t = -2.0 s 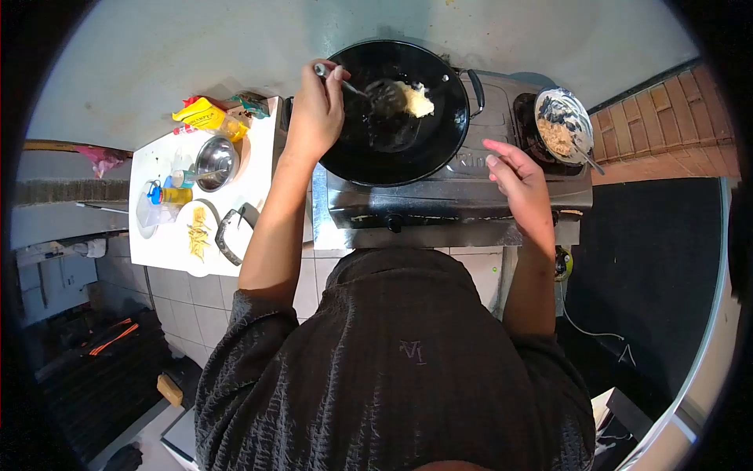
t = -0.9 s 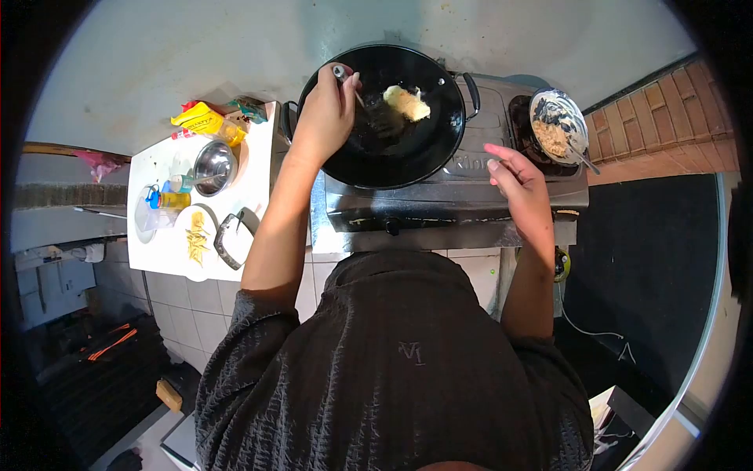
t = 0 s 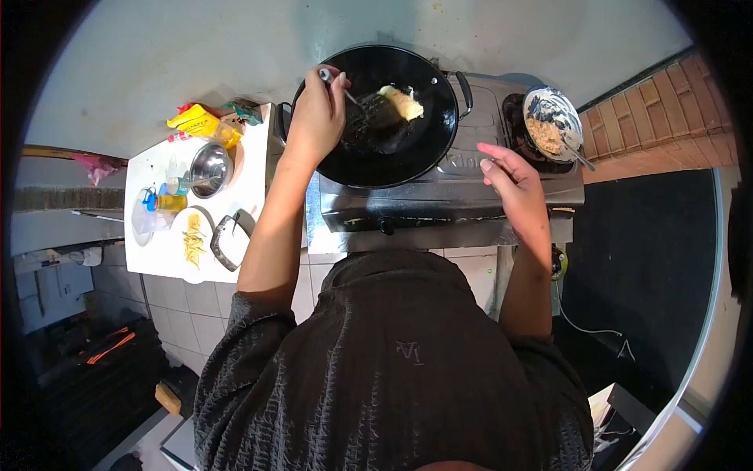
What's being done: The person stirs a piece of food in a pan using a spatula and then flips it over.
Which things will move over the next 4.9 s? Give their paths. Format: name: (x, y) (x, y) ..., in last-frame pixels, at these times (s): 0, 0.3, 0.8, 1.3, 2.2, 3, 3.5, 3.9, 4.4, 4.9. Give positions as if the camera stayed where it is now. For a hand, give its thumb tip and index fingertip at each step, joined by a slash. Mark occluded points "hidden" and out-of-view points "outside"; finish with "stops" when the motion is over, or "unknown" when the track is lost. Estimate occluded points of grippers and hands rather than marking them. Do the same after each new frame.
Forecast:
black slotted spatula with grey handle: (358, 102) (343, 118) (323, 121) (301, 110) (409, 52) (389, 53) (395, 81) (399, 78) (400, 69) (405, 71)
yellow battered fritter: (402, 102) (402, 102) (402, 102) (402, 102) (402, 102) (402, 102) (397, 103) (393, 104) (383, 107) (377, 110)
left hand: (342, 75)/(336, 74) (333, 78)/(326, 76) (309, 89)/(305, 89) (274, 117)/(259, 89) (284, 115)/(279, 129) (283, 115)/(279, 125) (284, 115)/(280, 124) (282, 114)/(277, 124) (274, 118)/(272, 134) (273, 124)/(270, 143)
right hand: (484, 163)/(479, 145) (485, 164)/(479, 147) (410, 127)/(407, 110) (286, 122)/(307, 107) (390, 16)/(413, 20) (378, 53)/(382, 41) (375, 54)/(379, 43) (376, 53)/(382, 44) (379, 41)/(387, 33) (386, 33)/(401, 35)

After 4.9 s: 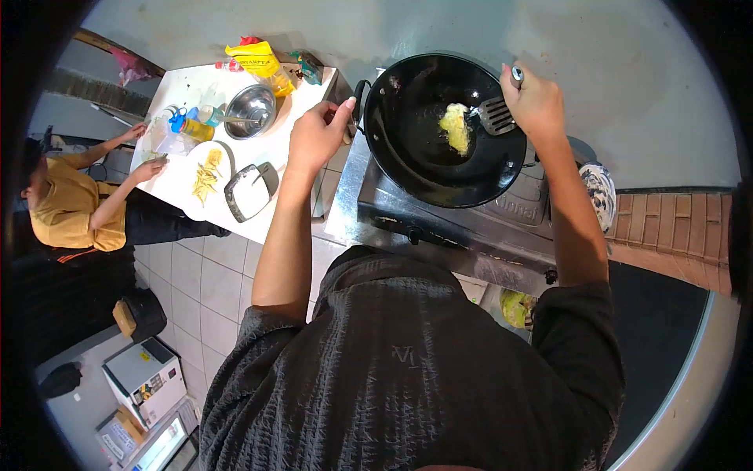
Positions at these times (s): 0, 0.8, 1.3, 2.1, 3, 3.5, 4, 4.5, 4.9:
black slotted spatula with grey handle: (502, 107) (488, 103) (479, 104) (496, 115) (488, 98) (498, 112) (511, 158) (494, 175) (508, 132)
left hand: (354, 98)/(339, 114) (351, 96)/(339, 112) (345, 92)/(333, 111) (344, 91)/(335, 108) (337, 95)/(329, 112) (337, 96)/(330, 113) (341, 107)/(338, 120) (347, 111)/(342, 128) (347, 101)/(343, 116)
right hand: (502, 65)/(513, 73) (484, 68)/(499, 80) (479, 72)/(494, 81) (502, 83)/(515, 98) (490, 77)/(499, 84) (515, 98)/(522, 100) (564, 141)/(553, 153) (552, 155)/(532, 162) (536, 141)/(531, 139)

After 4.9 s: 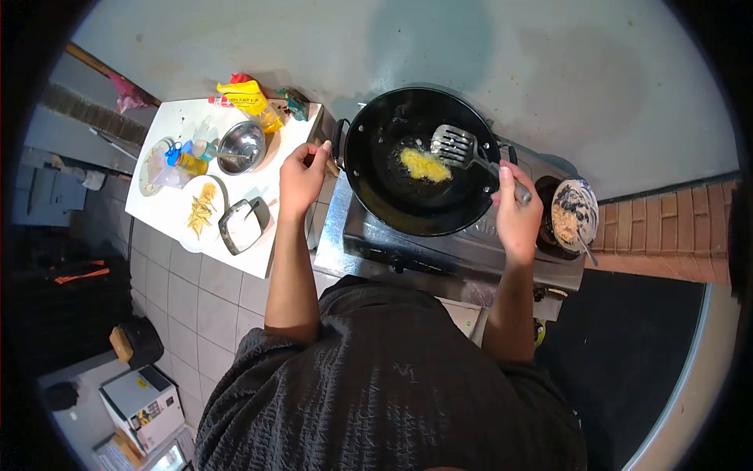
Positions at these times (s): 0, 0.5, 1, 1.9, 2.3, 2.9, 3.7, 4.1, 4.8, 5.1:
black slotted spatula with grey handle: (478, 160) (454, 163) (473, 154) (476, 155) (475, 146) (466, 145) (475, 155) (476, 157) (466, 152) (478, 158)
right hand: (504, 166)/(501, 164) (468, 164)/(473, 164) (478, 156)/(483, 153) (482, 155)/(487, 154) (482, 145)/(486, 146) (479, 128)/(482, 133) (486, 139)/(489, 146) (494, 135)/(497, 143) (486, 141)/(488, 146) (486, 148)/(490, 153)

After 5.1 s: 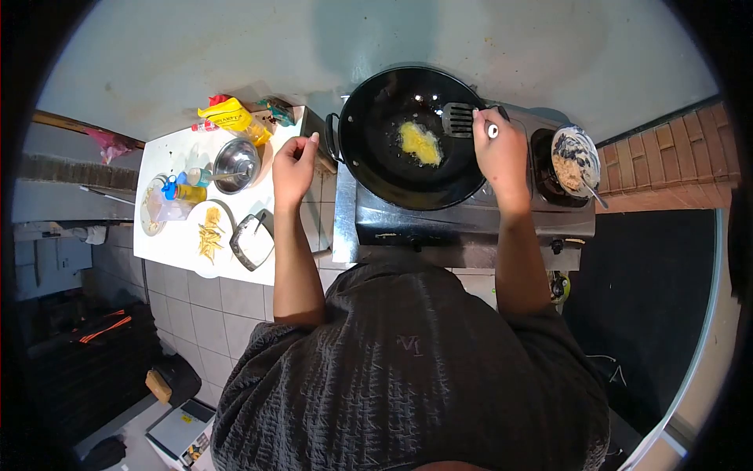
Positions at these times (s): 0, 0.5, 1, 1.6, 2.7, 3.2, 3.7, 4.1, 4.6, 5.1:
black slotted spatula with grey handle: (471, 122) (469, 120) (452, 132) (452, 132) (463, 117) (461, 122) (449, 110) (465, 110) (454, 134) (455, 128)
right hand: (476, 111)/(481, 115) (479, 106)/(482, 113) (470, 107)/(469, 115) (471, 105)/(469, 115) (471, 107)/(477, 109) (476, 107)/(480, 109) (455, 103)/(460, 102) (473, 100)/(479, 103) (472, 110)/(471, 119) (475, 124)/(473, 126)

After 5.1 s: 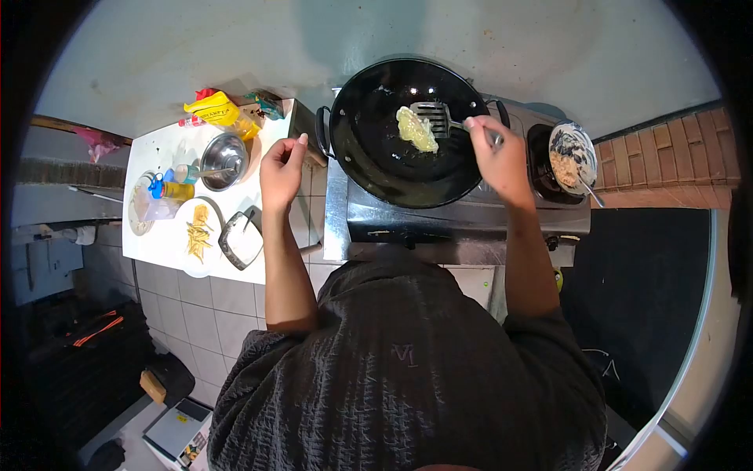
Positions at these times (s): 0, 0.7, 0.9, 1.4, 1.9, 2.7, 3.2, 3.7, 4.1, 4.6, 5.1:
black slotted spatula with grey handle: (453, 124) (441, 146) (426, 156) (424, 151) (431, 135) (474, 118) (469, 119) (478, 118) (465, 109) (438, 98) (457, 120)
yellow battered fritter: (416, 130) (409, 142) stops
left hand: (304, 134)/(305, 145) (283, 132)/(286, 142) (286, 131)/(289, 142) (305, 128)/(306, 140) (305, 128)/(307, 140) (303, 126)/(306, 137) (306, 130)/(310, 142) (309, 118)/(313, 129) (306, 118)/(309, 128) (302, 123)/(305, 135) (308, 128)/(310, 140)
right hand: (474, 120)/(472, 122) (453, 176)/(455, 168) (442, 178)/(443, 172) (443, 181)/(446, 175) (438, 169)/(440, 159) (475, 126)/(478, 121) (473, 126)/(476, 122) (483, 117)/(490, 119) (468, 103)/(475, 106) (451, 113)/(454, 110) (471, 118)/(475, 119)

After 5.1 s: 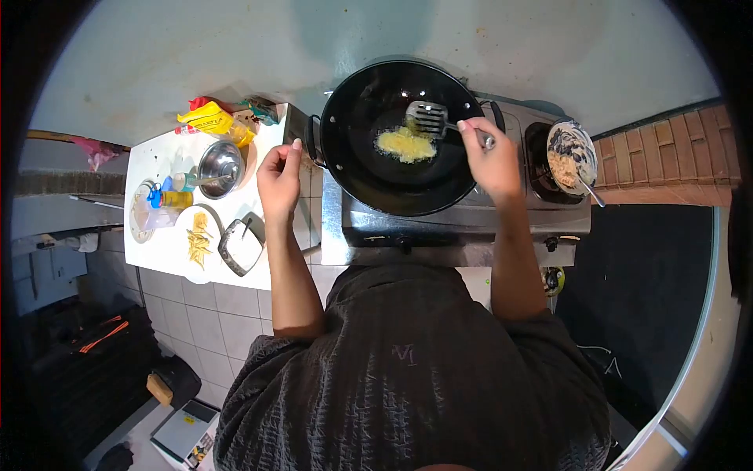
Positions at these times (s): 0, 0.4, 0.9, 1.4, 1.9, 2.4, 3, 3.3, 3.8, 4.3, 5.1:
black slotted spatula with grey handle: (448, 125) (457, 106) (452, 112) (445, 121) (434, 128) (443, 135) (427, 136) (449, 124) (435, 117) (425, 130) (440, 130)
right hand: (463, 123)/(467, 123) (464, 120)/(465, 113) (464, 122)/(464, 119) (465, 111)/(467, 114) (450, 130)/(454, 127) (449, 147)/(450, 141) (438, 152)/(438, 145) (459, 136)/(460, 130) (444, 141)/(445, 132) (435, 160)/(433, 153) (449, 156)/(450, 149)

